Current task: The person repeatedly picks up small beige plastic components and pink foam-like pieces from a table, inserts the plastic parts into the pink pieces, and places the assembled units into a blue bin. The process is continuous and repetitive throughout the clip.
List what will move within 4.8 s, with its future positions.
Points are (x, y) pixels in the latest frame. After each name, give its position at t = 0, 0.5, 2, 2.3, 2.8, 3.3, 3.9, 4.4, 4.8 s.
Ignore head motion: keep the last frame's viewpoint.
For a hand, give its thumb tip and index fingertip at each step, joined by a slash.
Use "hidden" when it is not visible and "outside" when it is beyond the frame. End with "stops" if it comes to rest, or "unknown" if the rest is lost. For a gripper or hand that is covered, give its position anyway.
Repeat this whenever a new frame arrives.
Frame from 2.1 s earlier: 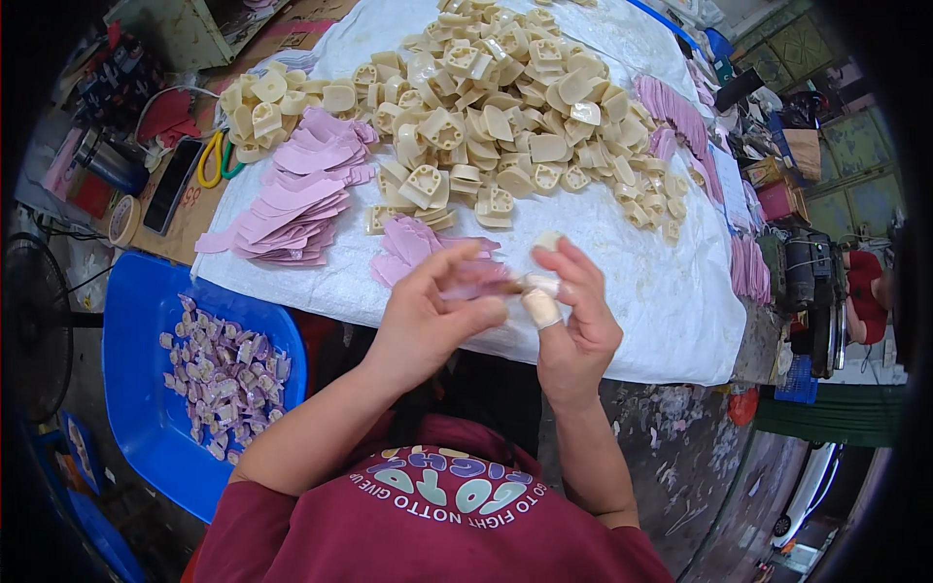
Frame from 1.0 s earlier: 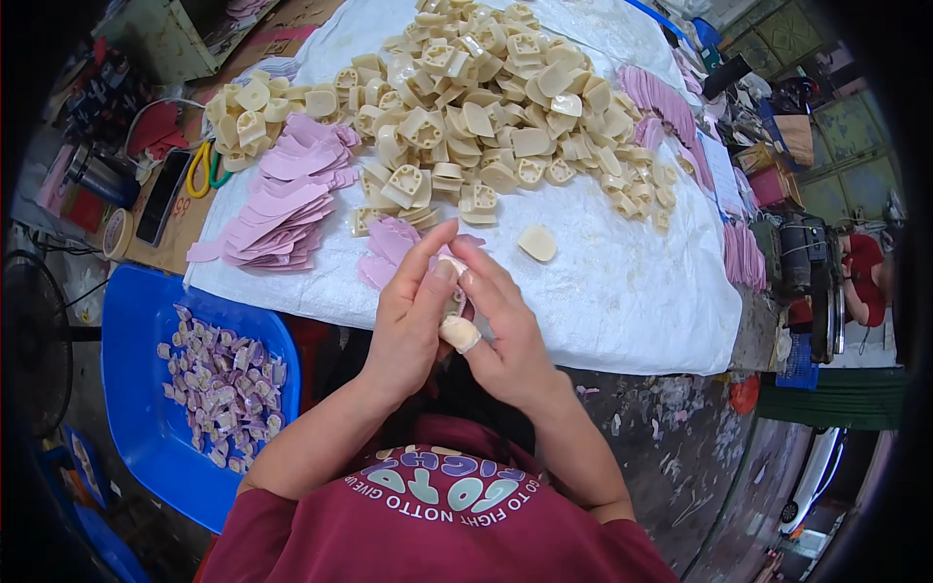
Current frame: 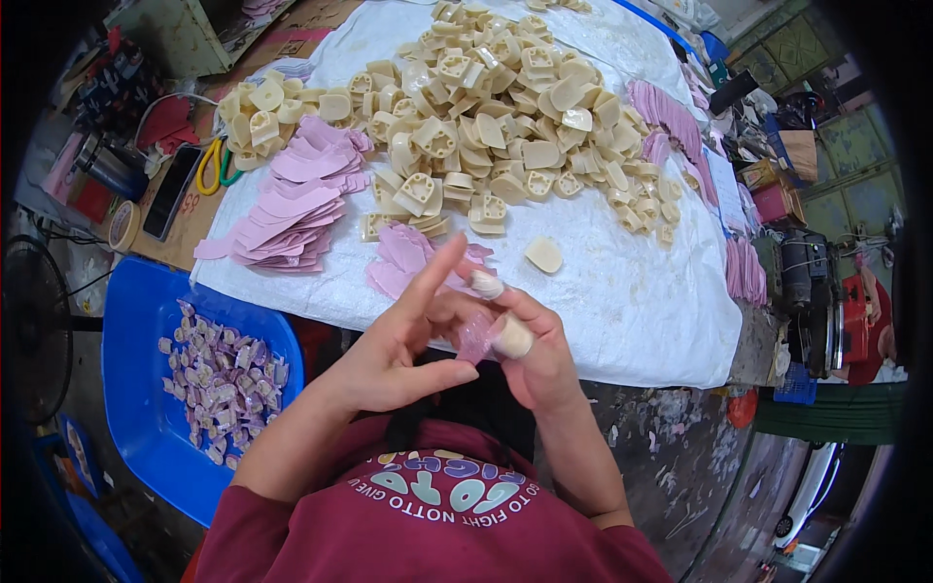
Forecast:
beige plastic heel block: (483, 335) (477, 351) (475, 299) (493, 306) (467, 314) (463, 340) hidden hidden hidden
pink glitter strip: (474, 340) (468, 359) (473, 292) (496, 294) (463, 314) (462, 340) hidden hidden hidden
pink glitter strip: hidden hidden hidden hidden hidden hidden (455, 272) (584, 258) (440, 264)
left hand: (473, 373)/(462, 238) (439, 364)/(470, 309) (474, 317)/(474, 277) (479, 319)/(483, 267) (484, 340)/(486, 282) (483, 370)/(482, 322) (266, 344)/(240, 293) (444, 320)/(441, 267) (419, 252)/(437, 245)
right hand: (497, 314)/(472, 280) (506, 335)/(489, 325) (500, 305)/(492, 276) (507, 303)/(473, 314) (493, 317)/(488, 324) (482, 343)/(475, 337) (459, 292)/(458, 277) (580, 277)/(585, 276) (567, 259)/(568, 242)

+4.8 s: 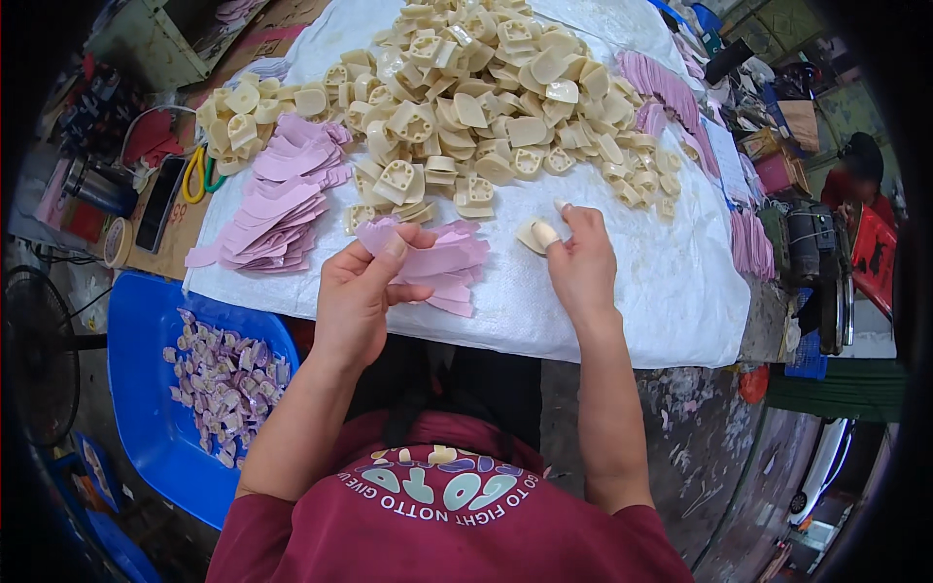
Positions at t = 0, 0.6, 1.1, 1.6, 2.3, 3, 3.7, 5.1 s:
beige plastic heel block: (532, 236) (427, 324) (430, 313) (453, 297) (456, 322) (465, 310) (465, 360) (461, 304)
pink glitter strip: (423, 254) (438, 264) (408, 279) (426, 278) (440, 336) (446, 338) (493, 332) (457, 298)
left hand: (399, 243)/(419, 233) (392, 246)/(425, 233) (381, 269)/(422, 243) (413, 279)/(437, 265) (445, 327)/(443, 325) (446, 307)/(454, 299) (444, 377)/(446, 371) (455, 316)/(452, 304)
right hand: (561, 238)/(561, 220) (443, 339)/(445, 305) (457, 323)/(466, 307) (479, 313)/(484, 297) (475, 333)/(473, 320) (463, 328)/(475, 317) (523, 334)/(505, 320) (480, 314)/(483, 298)

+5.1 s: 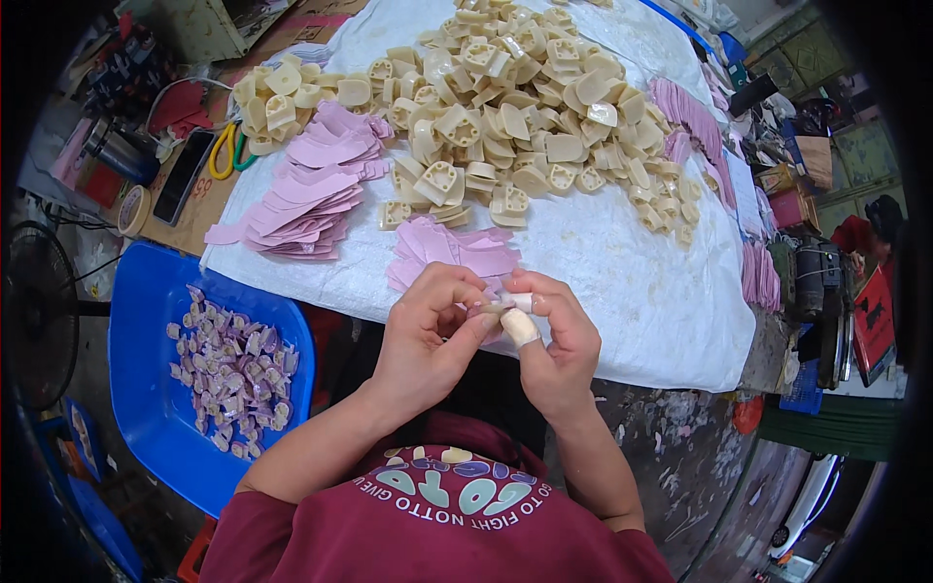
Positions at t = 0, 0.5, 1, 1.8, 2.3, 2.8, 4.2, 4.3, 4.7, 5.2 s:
beige plastic heel block: (493, 308) (500, 303) (470, 312) (463, 305) (486, 313) (496, 339) (496, 290) (497, 290) (479, 289) (217, 327)
pink glitter strip: (488, 302) (489, 296) (465, 289) (456, 292) (481, 310) hidden (496, 274) (496, 274) (478, 273) (216, 317)
left hand: (485, 319)/(484, 307) (488, 304)/(488, 257) (441, 263)/(472, 233) (461, 263)/(456, 224) (475, 338)/(464, 236) (467, 346)/(526, 291) (503, 300)/(475, 274) (503, 300)/(476, 273) (488, 305)/(462, 274) (231, 340)/(199, 305)
right hand: (509, 319)/(513, 304) (516, 310)/(531, 296) (487, 323)/(479, 271) (463, 327)/(468, 259) (488, 327)/(490, 262) (521, 314)/(494, 302) (528, 261)/(502, 251) (522, 266)/(501, 254) (498, 283)/(487, 256) (466, 302)/(477, 278)

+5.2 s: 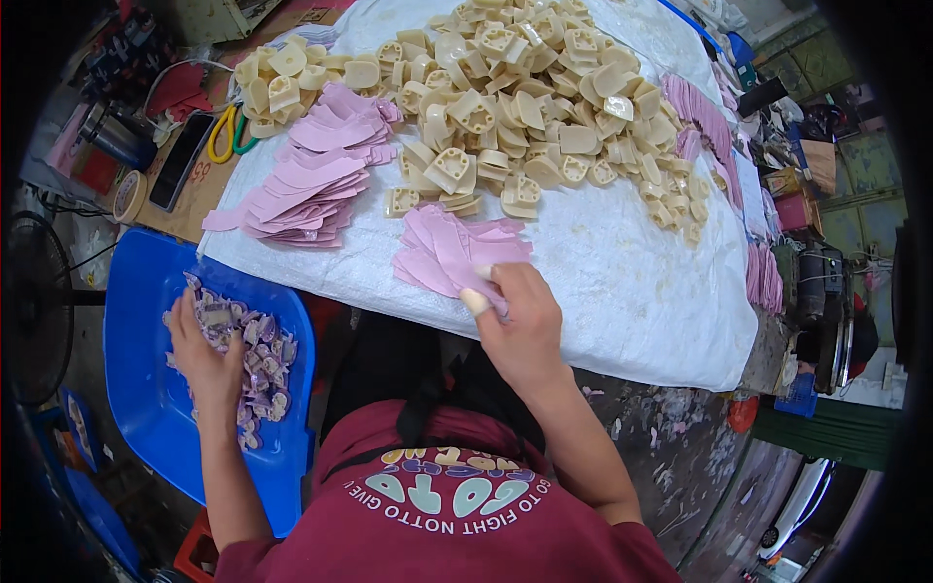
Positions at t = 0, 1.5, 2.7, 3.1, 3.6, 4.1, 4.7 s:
pink glitter strip: (481, 277) (458, 251) (507, 185) (496, 192) (483, 248) (505, 269) (499, 278)
beige plastic heel block: (522, 191) (522, 191) (495, 248) (511, 265) (508, 305) (522, 306) (509, 284)
beige plastic heel block: (518, 210) (518, 210) (622, 254) stops
left hand: (230, 329)/(197, 293) (426, 235)/(448, 225) (475, 164)/(513, 169) (459, 180)/(489, 157) (450, 217)/(485, 211) (484, 256)/(524, 234) (484, 279)/(501, 275)
right hand: (476, 295)/(489, 272) (541, 220)/(544, 194) (617, 272)/(635, 245) (504, 291)/(507, 262) (522, 320)/(546, 295) (537, 324)/(565, 307) (532, 313)/(541, 296)

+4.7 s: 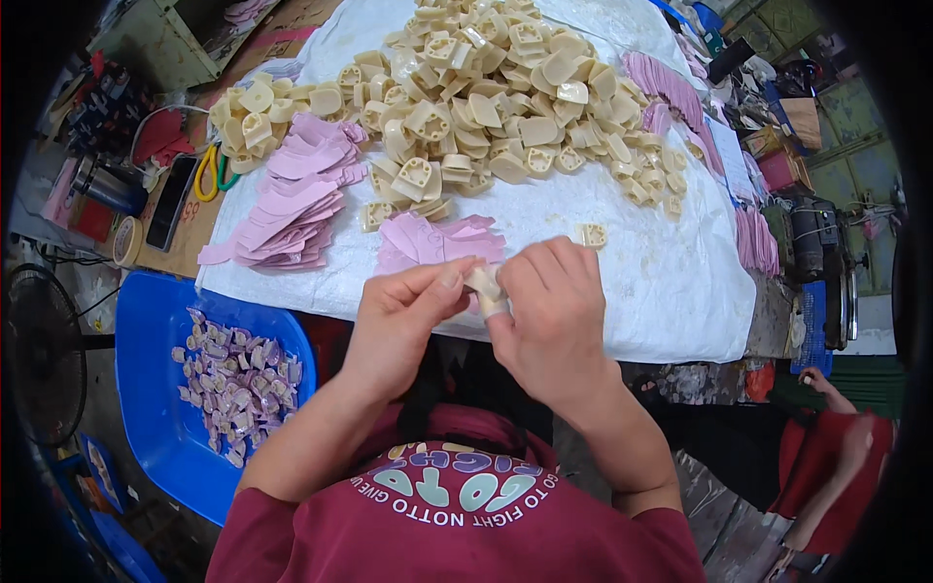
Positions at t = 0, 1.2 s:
pink glitter strip: (469, 275) (470, 328)
beige plastic heel block: (484, 281) (492, 306)
left hand: (454, 278)/(474, 274) (469, 303)/(473, 294)
right hand: (506, 306)/(509, 287) (478, 320)/(497, 307)

